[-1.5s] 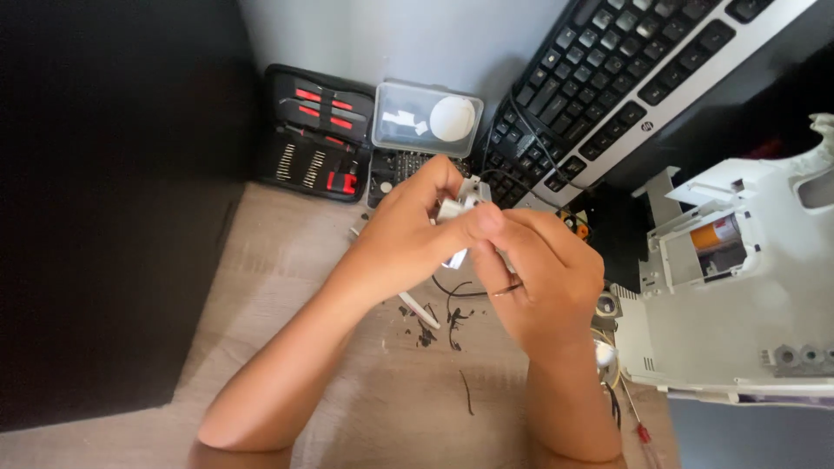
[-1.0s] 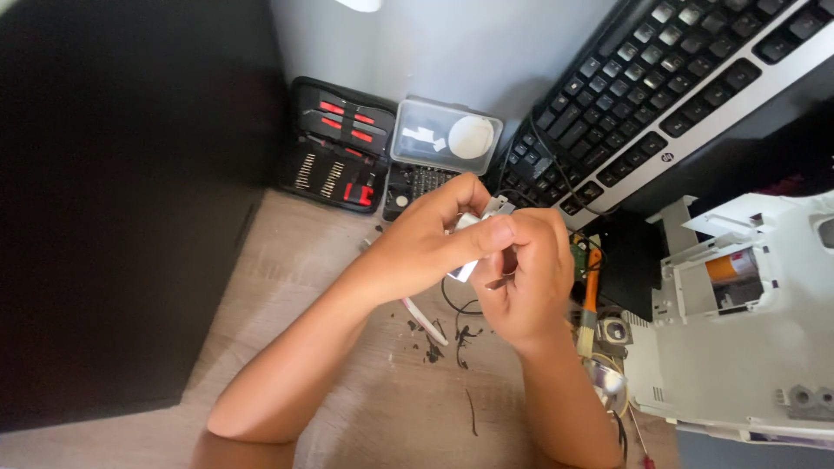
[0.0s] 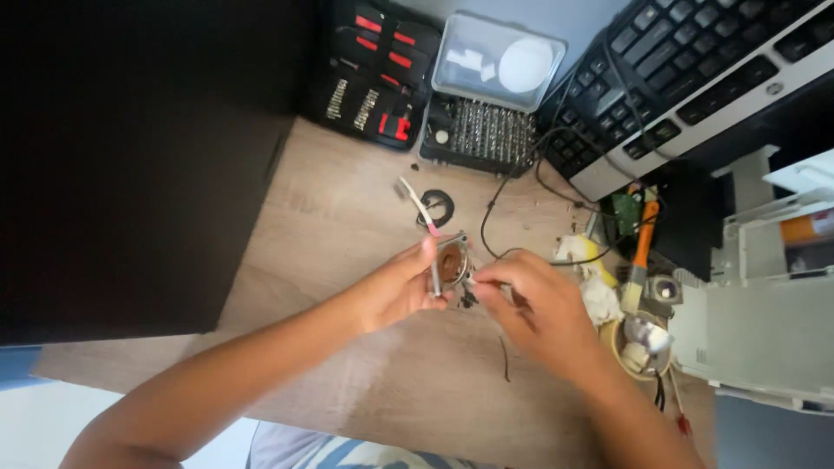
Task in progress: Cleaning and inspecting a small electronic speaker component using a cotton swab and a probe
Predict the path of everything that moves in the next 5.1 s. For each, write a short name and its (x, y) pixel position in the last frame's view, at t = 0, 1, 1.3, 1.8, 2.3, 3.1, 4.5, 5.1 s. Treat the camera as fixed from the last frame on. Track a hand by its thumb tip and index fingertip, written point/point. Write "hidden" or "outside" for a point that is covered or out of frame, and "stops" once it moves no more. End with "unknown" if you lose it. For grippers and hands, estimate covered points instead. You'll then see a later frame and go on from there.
small square metal-framed speaker: (450, 264) (427, 293) (427, 296) (414, 286) (422, 301) (416, 292) (419, 304) (419, 303)
thin double-ended metal probe: (489, 283) (478, 330) (471, 340) (470, 322) (465, 324) (489, 329) (478, 331) (462, 327)
left hand: (432, 239)/(469, 250) (413, 256)/(457, 286) (406, 274)/(444, 284) (394, 248)/(445, 289) (414, 271)/(446, 292) (412, 256)/(443, 296) (419, 265)/(448, 315) (418, 264)/(447, 316)
right hand: (484, 289)/(480, 283) (481, 348)/(465, 330) (459, 368)/(454, 335) (533, 363)/(501, 348) (466, 338)/(458, 307) (486, 335)/(475, 318) (482, 353)/(479, 316) (530, 371)/(484, 328)

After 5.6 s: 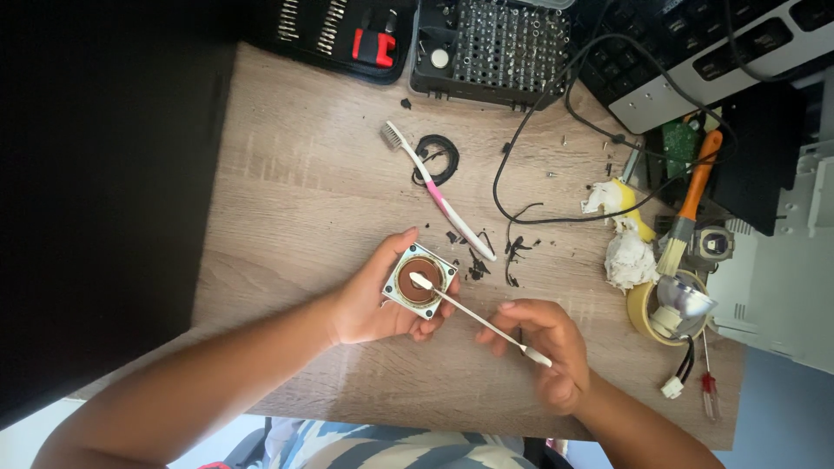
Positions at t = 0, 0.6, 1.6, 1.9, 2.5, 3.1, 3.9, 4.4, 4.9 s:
small square metal-framed speaker: (420, 280) (418, 279) (435, 292) (437, 301) (449, 316) (459, 298) (456, 306) (445, 289) (459, 298)
thin double-ended metal probe: (480, 319) (474, 314) (468, 303) (476, 307) (484, 337) (472, 329) (475, 336) (522, 315) (491, 321)
left hand: (417, 232)/(454, 294) (415, 232)/(451, 293) (436, 264)/(463, 289) (433, 277)/(468, 283) (452, 303)/(476, 288) (455, 308)/(471, 271) (447, 285)/(483, 273) (431, 259)/(480, 261) (448, 284)/(483, 264)
right hand: (565, 386)/(505, 312) (586, 372)/(513, 333) (474, 317)/(467, 293) (484, 312)/(480, 297) (476, 318)/(471, 304) (471, 301)/(476, 305) (473, 308)/(475, 309) (507, 292)/(505, 286) (474, 298)/(479, 287)

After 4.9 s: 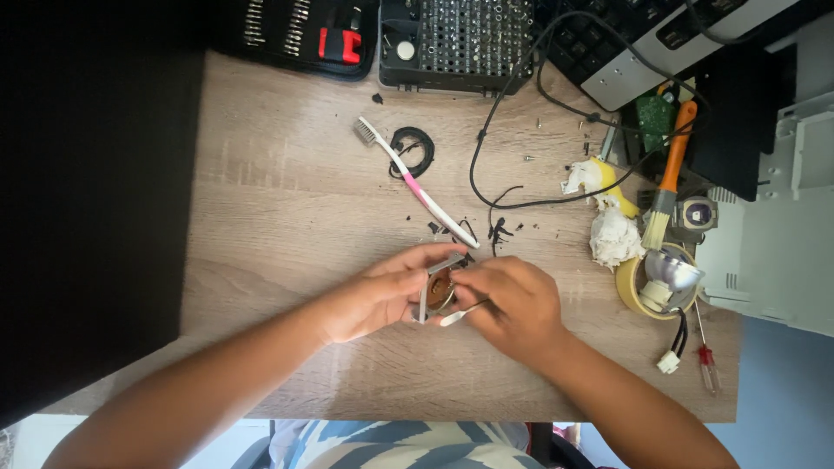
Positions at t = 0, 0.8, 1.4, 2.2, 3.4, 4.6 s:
small square metal-framed speaker: (438, 288) (441, 286) (439, 288) (441, 286) (420, 275) (439, 293)
thin double-ended metal probe: (472, 307) (457, 311) (457, 315) (457, 316) (482, 305) (473, 302)
left hand: (424, 274)/(462, 253) (438, 292)/(456, 253) (433, 283)/(456, 253) (437, 306)/(457, 259) (403, 238)/(455, 248) (431, 295)/(460, 261)

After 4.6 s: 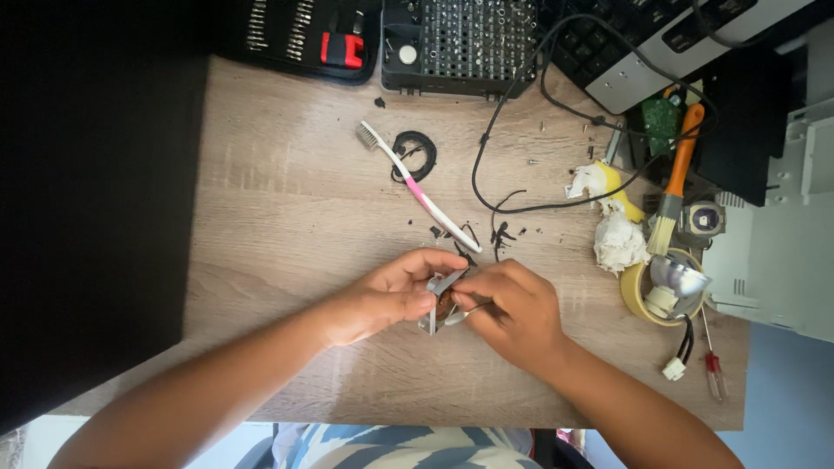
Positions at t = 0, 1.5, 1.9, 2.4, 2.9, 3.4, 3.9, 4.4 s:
small square metal-framed speaker: (440, 300) (441, 305) (435, 296) (440, 297) (437, 305) (435, 304) (439, 290) (428, 283)
thin double-ended metal probe: (474, 309) (479, 294) (478, 296) (464, 307) (454, 326) (452, 329) (462, 320) (475, 318)
left hand: (433, 302)/(462, 267) (421, 296)/(455, 275) (420, 277)/(458, 264) (432, 295)/(455, 269) (440, 303)/(460, 268) (442, 301)/(464, 266) (425, 271)/(463, 263) (412, 252)/(462, 268)

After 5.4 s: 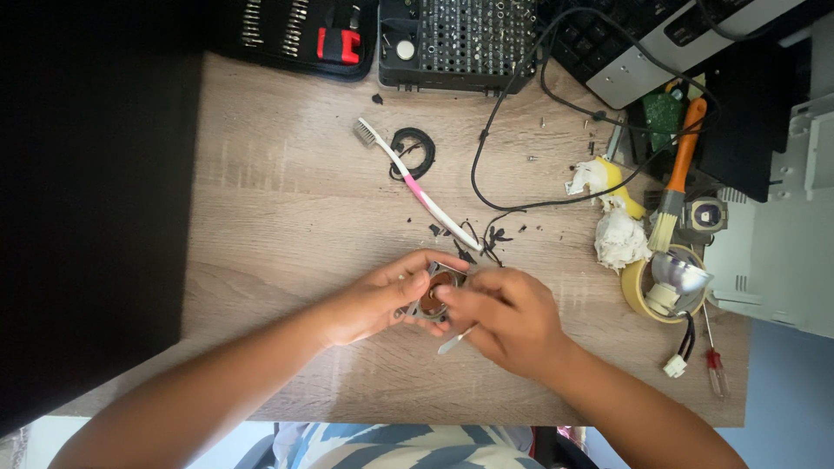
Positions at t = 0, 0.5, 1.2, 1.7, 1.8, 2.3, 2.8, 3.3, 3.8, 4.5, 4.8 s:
small square metal-framed speaker: (437, 292) (441, 286) (438, 283) (436, 283) (429, 272) (422, 244) (425, 253) (423, 255) (411, 254) stops
thin double-ended metal probe: (464, 334) (459, 333) (482, 308) (475, 302) (475, 297) (452, 266) (448, 271) stops
left hand: (425, 275)/(466, 268) (434, 306)/(459, 273) (434, 302)/(442, 267) (427, 299)/(431, 266) (426, 291)/(425, 255) (408, 258)/(416, 223) (406, 258)/(416, 235) (416, 279)/(422, 242) (418, 271)/(407, 238) (420, 272)/(415, 245) (421, 271)/(417, 243)
right hand: (453, 306)/(444, 289) (450, 307)/(439, 290) (456, 291)/(459, 271) (460, 294)/(473, 260) (467, 296)/(478, 262) (469, 277)/(452, 256) (465, 283)/(450, 263) (462, 282)/(448, 267) (467, 290)/(452, 270) (464, 284)/(451, 273) (462, 282)/(449, 272)

